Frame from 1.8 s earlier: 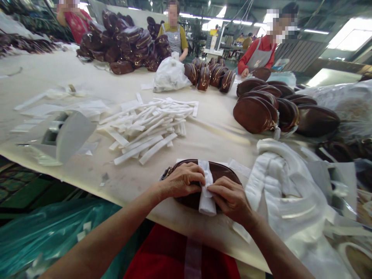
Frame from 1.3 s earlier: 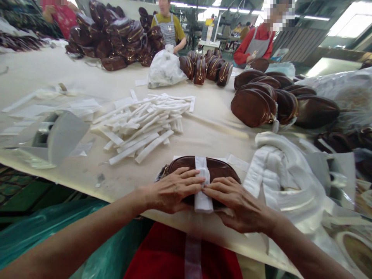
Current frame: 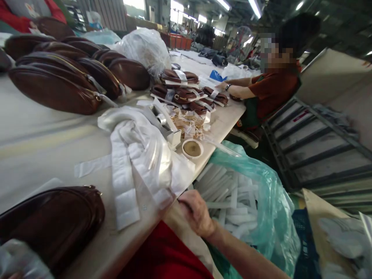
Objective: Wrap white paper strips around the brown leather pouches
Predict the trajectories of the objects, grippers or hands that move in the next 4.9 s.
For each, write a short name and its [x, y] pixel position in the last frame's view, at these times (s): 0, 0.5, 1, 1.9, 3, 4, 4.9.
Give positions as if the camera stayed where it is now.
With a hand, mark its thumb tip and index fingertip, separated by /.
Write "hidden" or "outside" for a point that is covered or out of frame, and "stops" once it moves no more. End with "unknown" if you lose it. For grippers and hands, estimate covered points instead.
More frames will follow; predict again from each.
long white paper strip: hidden hidden [202, 193] [73, 246] outside stops
right hand: [179, 204]/[177, 200] [211, 185]/[213, 186] [192, 199]/[194, 191] outside outside outside outside

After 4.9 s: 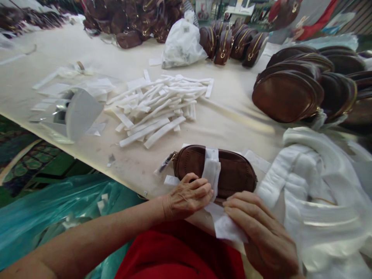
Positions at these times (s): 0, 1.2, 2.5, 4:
wide white paper strip: [212, 161] [212, 153] [219, 168] [209, 154]
left hand: [206, 199]/[214, 195] [214, 179]/[217, 168] [216, 180]/[220, 170] [213, 178]/[216, 168]
right hand: [240, 220]/[222, 216] [215, 152]/[215, 159] outside [213, 144]/[213, 139]

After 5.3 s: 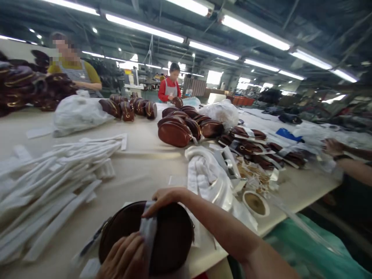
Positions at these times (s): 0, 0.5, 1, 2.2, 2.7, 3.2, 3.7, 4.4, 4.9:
brown leather pouch: [146, 239] [223, 151] [248, 128] hidden hidden hidden hidden hidden hidden
brown leather pouch: [174, 133] [174, 133] [174, 133] [154, 159] [137, 190] [139, 196] [150, 195] [150, 193] [138, 208]
wide white paper strip: [149, 229] [216, 145] [246, 126] hidden hidden hidden hidden hidden hidden
right hand: [142, 222]/[154, 217] [222, 150]/[220, 150] [224, 144]/[225, 145] [162, 154]/[162, 154] [153, 193]/[151, 183] [150, 189]/[149, 178] [157, 196]/[156, 183] [150, 184]/[155, 172] [147, 194]/[149, 186]

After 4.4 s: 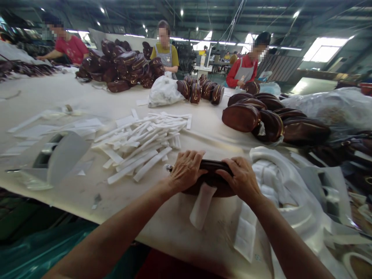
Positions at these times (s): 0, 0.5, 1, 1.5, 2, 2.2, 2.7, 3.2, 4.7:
brown leather pouch: [210, 177] [193, 186] [190, 182] [189, 178] [188, 184] [194, 188] [197, 187] [200, 183] [218, 185]
narrow white paper strip: [153, 164] [153, 164] [153, 164] [145, 145] [190, 171] [189, 173] [198, 172] [202, 167] [207, 171]
left hand: [205, 170]/[203, 158] [207, 178]/[201, 170] [207, 182]/[204, 173] [205, 183]/[201, 173] [196, 186]/[201, 182] [198, 186]/[203, 180] [203, 182]/[203, 176] [206, 178]/[204, 172] [207, 173]/[203, 166]
right hand: [217, 171]/[221, 160] [214, 179]/[215, 172] [163, 162]/[162, 164] [164, 144]/[162, 148] [207, 172]/[204, 172] [204, 173]/[199, 175] [221, 175]/[212, 171] [217, 178]/[213, 161] [367, 270]/[361, 270]

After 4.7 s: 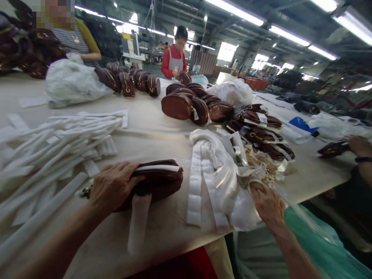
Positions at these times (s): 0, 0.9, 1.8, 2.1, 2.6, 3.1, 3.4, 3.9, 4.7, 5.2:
brown leather pouch: [142, 182] [143, 183] [150, 202] [152, 205] [151, 206] [134, 191] [138, 194] [151, 189] [143, 186] [137, 187]
narrow white paper strip: [148, 168] [146, 172] [152, 190] [151, 194] [153, 195] hidden hidden hidden hidden hidden
wide white paper strip: hidden hidden [161, 148] [135, 172] [138, 173] [128, 162] [122, 156] [141, 159] [139, 150] [143, 170]
left hand: [141, 172]/[140, 166] [141, 175]/[140, 168] [140, 194]/[139, 181] [141, 200]/[136, 183] [144, 202]/[145, 187] [114, 164]/[115, 163] [137, 166]/[130, 169] [150, 165]/[144, 171] [143, 156]/[146, 159] [141, 171]/[145, 176]
right hand: [255, 188]/[254, 189] [188, 175]/[191, 178] [160, 158]/[160, 159] [139, 176]/[140, 183] [147, 182]/[146, 185] [147, 217]/[147, 212] [138, 270]/[143, 272] [160, 203]/[153, 188] [146, 203]/[134, 197] [149, 204]/[135, 196]

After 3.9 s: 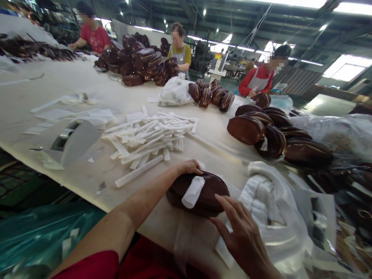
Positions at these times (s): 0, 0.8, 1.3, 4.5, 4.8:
wide white paper strip: [200, 165] [201, 157] [201, 177] stops
left hand: [205, 174]/[199, 176] [203, 164]/[203, 167] [199, 176]/[200, 182] [186, 202]/[203, 206] [188, 202]/[202, 203]
right hand: [213, 218]/[212, 201] [199, 207]/[192, 195] [199, 209]/[192, 195] unknown

